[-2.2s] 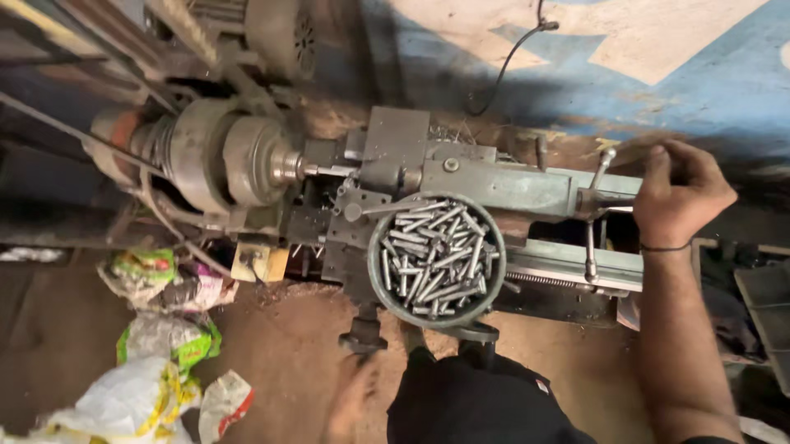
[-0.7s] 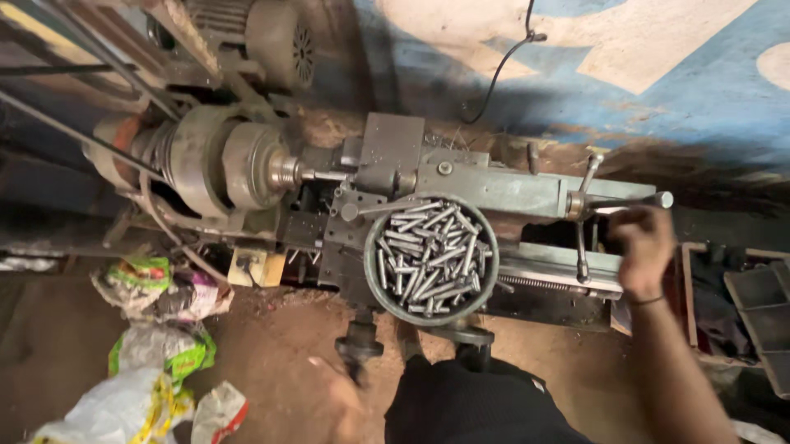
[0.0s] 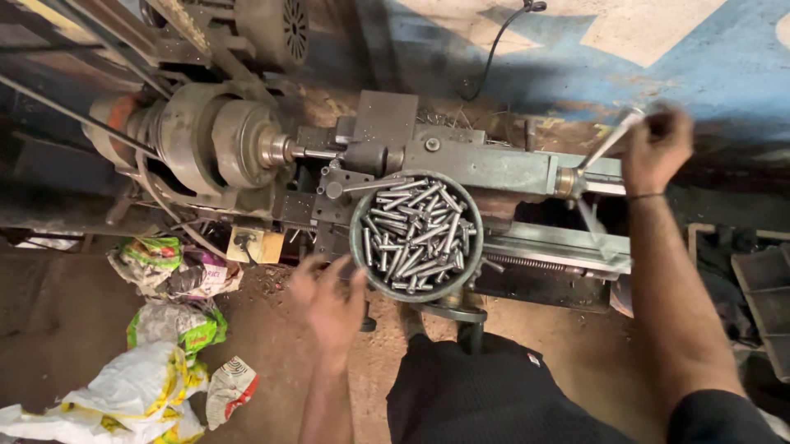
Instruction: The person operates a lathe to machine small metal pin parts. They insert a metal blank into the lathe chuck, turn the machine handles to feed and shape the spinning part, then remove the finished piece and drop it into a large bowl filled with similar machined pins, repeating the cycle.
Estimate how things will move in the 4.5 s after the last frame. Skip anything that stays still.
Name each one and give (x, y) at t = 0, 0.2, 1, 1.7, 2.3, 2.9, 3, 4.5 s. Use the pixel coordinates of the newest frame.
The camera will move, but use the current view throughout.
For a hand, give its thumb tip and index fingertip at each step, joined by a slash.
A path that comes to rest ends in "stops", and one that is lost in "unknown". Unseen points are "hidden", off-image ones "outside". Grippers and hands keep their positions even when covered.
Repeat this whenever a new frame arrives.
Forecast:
steel pin: hidden (389, 247) (332, 150) (334, 152) (316, 154) stops
left hand: (363, 272)/(346, 262) (387, 255)/(378, 240) (318, 145)/(319, 134) (318, 153)/(317, 158) (302, 200)/(291, 179) (331, 307)/(345, 324) (363, 315)/(363, 325) (368, 320)/(320, 313)
right hand: (636, 116)/(652, 99) (590, 161)/(604, 130) (587, 176)/(583, 142) (555, 198)/(571, 164) (651, 208)/(682, 185) (612, 116)/(622, 117) (611, 120)/(620, 118) (609, 119)/(621, 111)

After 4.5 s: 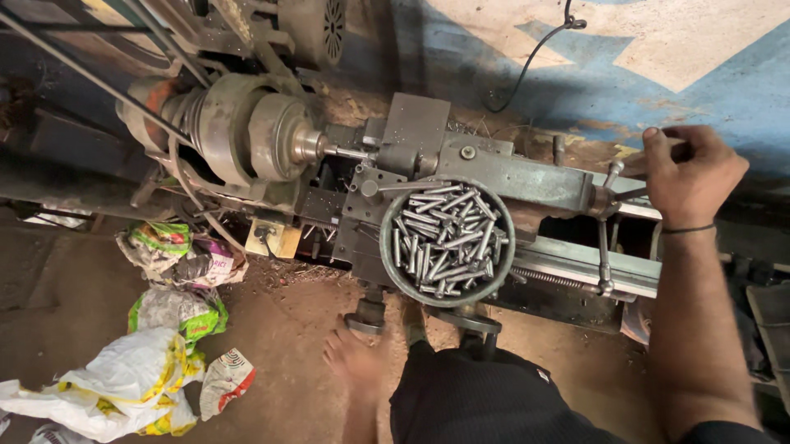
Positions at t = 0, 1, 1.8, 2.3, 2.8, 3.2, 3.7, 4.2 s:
steel pin: hidden hidden (404, 256) (341, 146) (365, 155) (365, 154) (362, 153) (352, 154)
left hand: (389, 324)/(341, 314) (383, 266)/(374, 250) (432, 263)/(425, 254) (354, 150)/(354, 137) (351, 152)/(359, 149) (343, 154)/(352, 155) (350, 151)/(359, 141) (329, 299)/(336, 302)
right hand: (658, 144)/(670, 136) (667, 141)/(753, 106) (635, 184)/(634, 167) (619, 181)/(620, 167) (608, 185)/(609, 165) (620, 203)/(608, 172) (713, 262)/(674, 257) (677, 138)/(682, 131)

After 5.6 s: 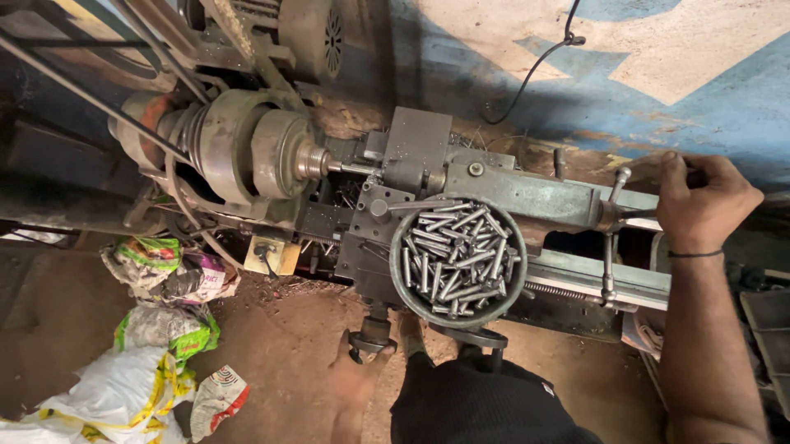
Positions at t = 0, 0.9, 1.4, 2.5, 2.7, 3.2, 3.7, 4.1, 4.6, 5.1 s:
left hand: (389, 352)/(348, 334) (318, 335)/(334, 329) (441, 297)/(433, 273) (356, 169)/(368, 162) (352, 170)/(359, 168) (354, 169)/(360, 167) (326, 269)/(315, 258) (355, 327)/(367, 345) (370, 342)/(376, 339) (382, 349)/(372, 340)
right hand: (678, 168)/(681, 168) (592, 242)/(596, 246) (667, 176)/(693, 152) (619, 220)/(618, 184) (618, 218)/(617, 184) (785, 250)/(720, 273) (718, 158)/(729, 141) (691, 156)/(692, 152) (688, 156)/(686, 150) (686, 156)/(683, 154)

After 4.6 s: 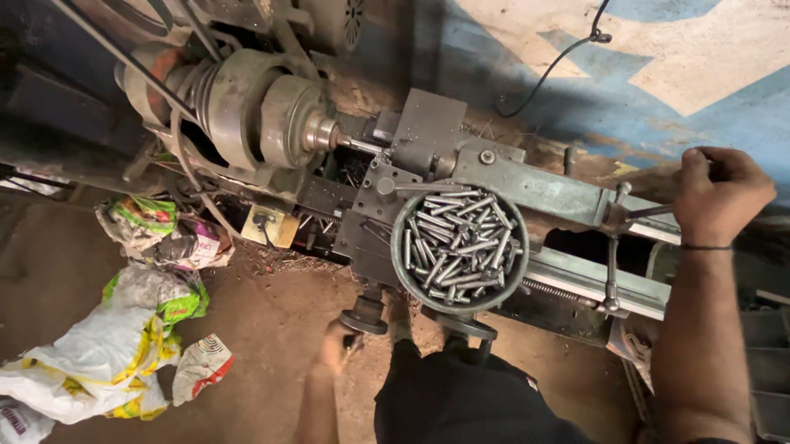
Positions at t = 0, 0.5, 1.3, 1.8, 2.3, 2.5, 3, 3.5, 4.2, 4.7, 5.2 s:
spoked tailstock handle: (617, 217) (623, 219) (625, 221) (623, 222) (630, 222) (637, 226) (640, 223) (631, 222) (627, 222) (626, 221) (616, 218)
steel pin: hidden hidden hidden hidden hidden hidden (354, 194) (354, 117) (379, 149) (366, 147) (366, 147)
left hand: (359, 320)/(365, 318) (369, 328)/(360, 318) (359, 312)/(343, 305) (320, 313)/(317, 295) (406, 244)/(422, 225) (419, 233)/(418, 226) (356, 211)/(346, 193) (363, 129)/(361, 116) (376, 139)/(358, 146) (360, 154)/(368, 137) (341, 305)/(355, 319)
right hand: (697, 165)/(696, 159) (696, 165)/(693, 162) (694, 162)/(700, 152) (593, 254)/(597, 276) (710, 161)/(786, 143) (692, 184)/(722, 157) (638, 199)/(640, 182) (616, 222)/(612, 195) (604, 233)/(605, 232) (699, 297)/(686, 281) (690, 151)/(701, 147)

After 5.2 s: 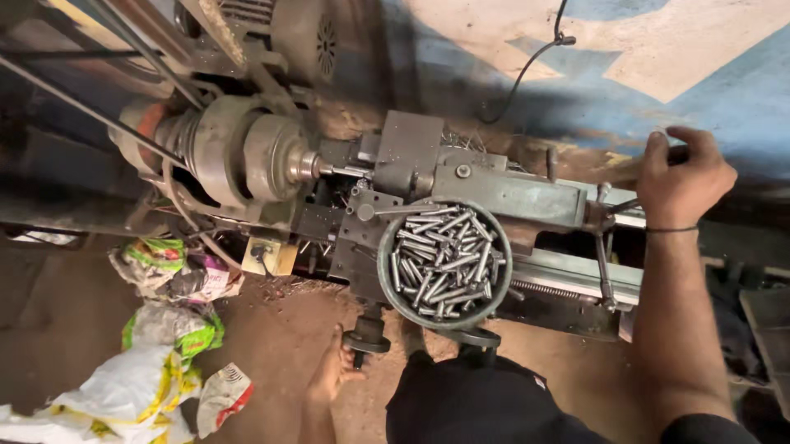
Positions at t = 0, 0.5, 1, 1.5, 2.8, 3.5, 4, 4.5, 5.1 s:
steel pin: hidden hidden hidden hidden hidden (426, 247) (324, 212) (359, 173) (361, 172)
left hand: (340, 328)/(356, 341) (387, 332)/(380, 324) (374, 347)/(363, 339) (393, 351)/(340, 336) (340, 309)/(330, 308) (420, 253)/(418, 247) (339, 224)/(320, 205) (341, 172)/(347, 167) (348, 168)/(337, 174)
right hand: (660, 144)/(670, 139) (662, 152)/(667, 149) (661, 152)/(667, 149) (662, 153)/(667, 149) (625, 180)/(669, 150) (619, 214)/(626, 191) (612, 223)/(606, 199) (619, 204)/(627, 190) (712, 261)/(677, 298)

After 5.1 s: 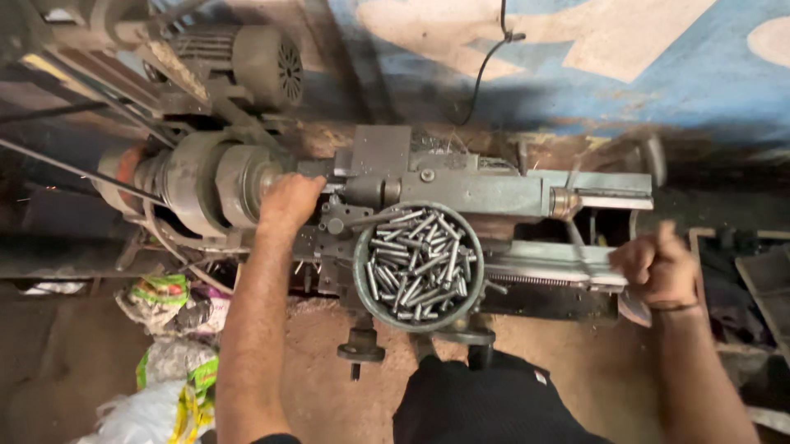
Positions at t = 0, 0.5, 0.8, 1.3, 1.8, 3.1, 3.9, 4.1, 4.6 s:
steel pin: hidden hidden hidden hidden hidden hidden (375, 243) (312, 208) (335, 189)
left hand: (318, 184)/(310, 191) (293, 255)/(282, 256) (328, 325)/(342, 334) (387, 348)/(372, 339) (369, 357)/(343, 335) (308, 328)/(302, 336) (378, 252)/(368, 252) (319, 225)/(307, 200) (321, 189)/(327, 185)
right hand: (673, 229)/(646, 270) (646, 173)/(687, 152) (619, 150)/(623, 143) (618, 155)/(619, 148) (621, 157)/(621, 151) (549, 206)/(568, 203) (583, 175)/(586, 158) (577, 177)/(582, 159) (579, 175)/(578, 156)

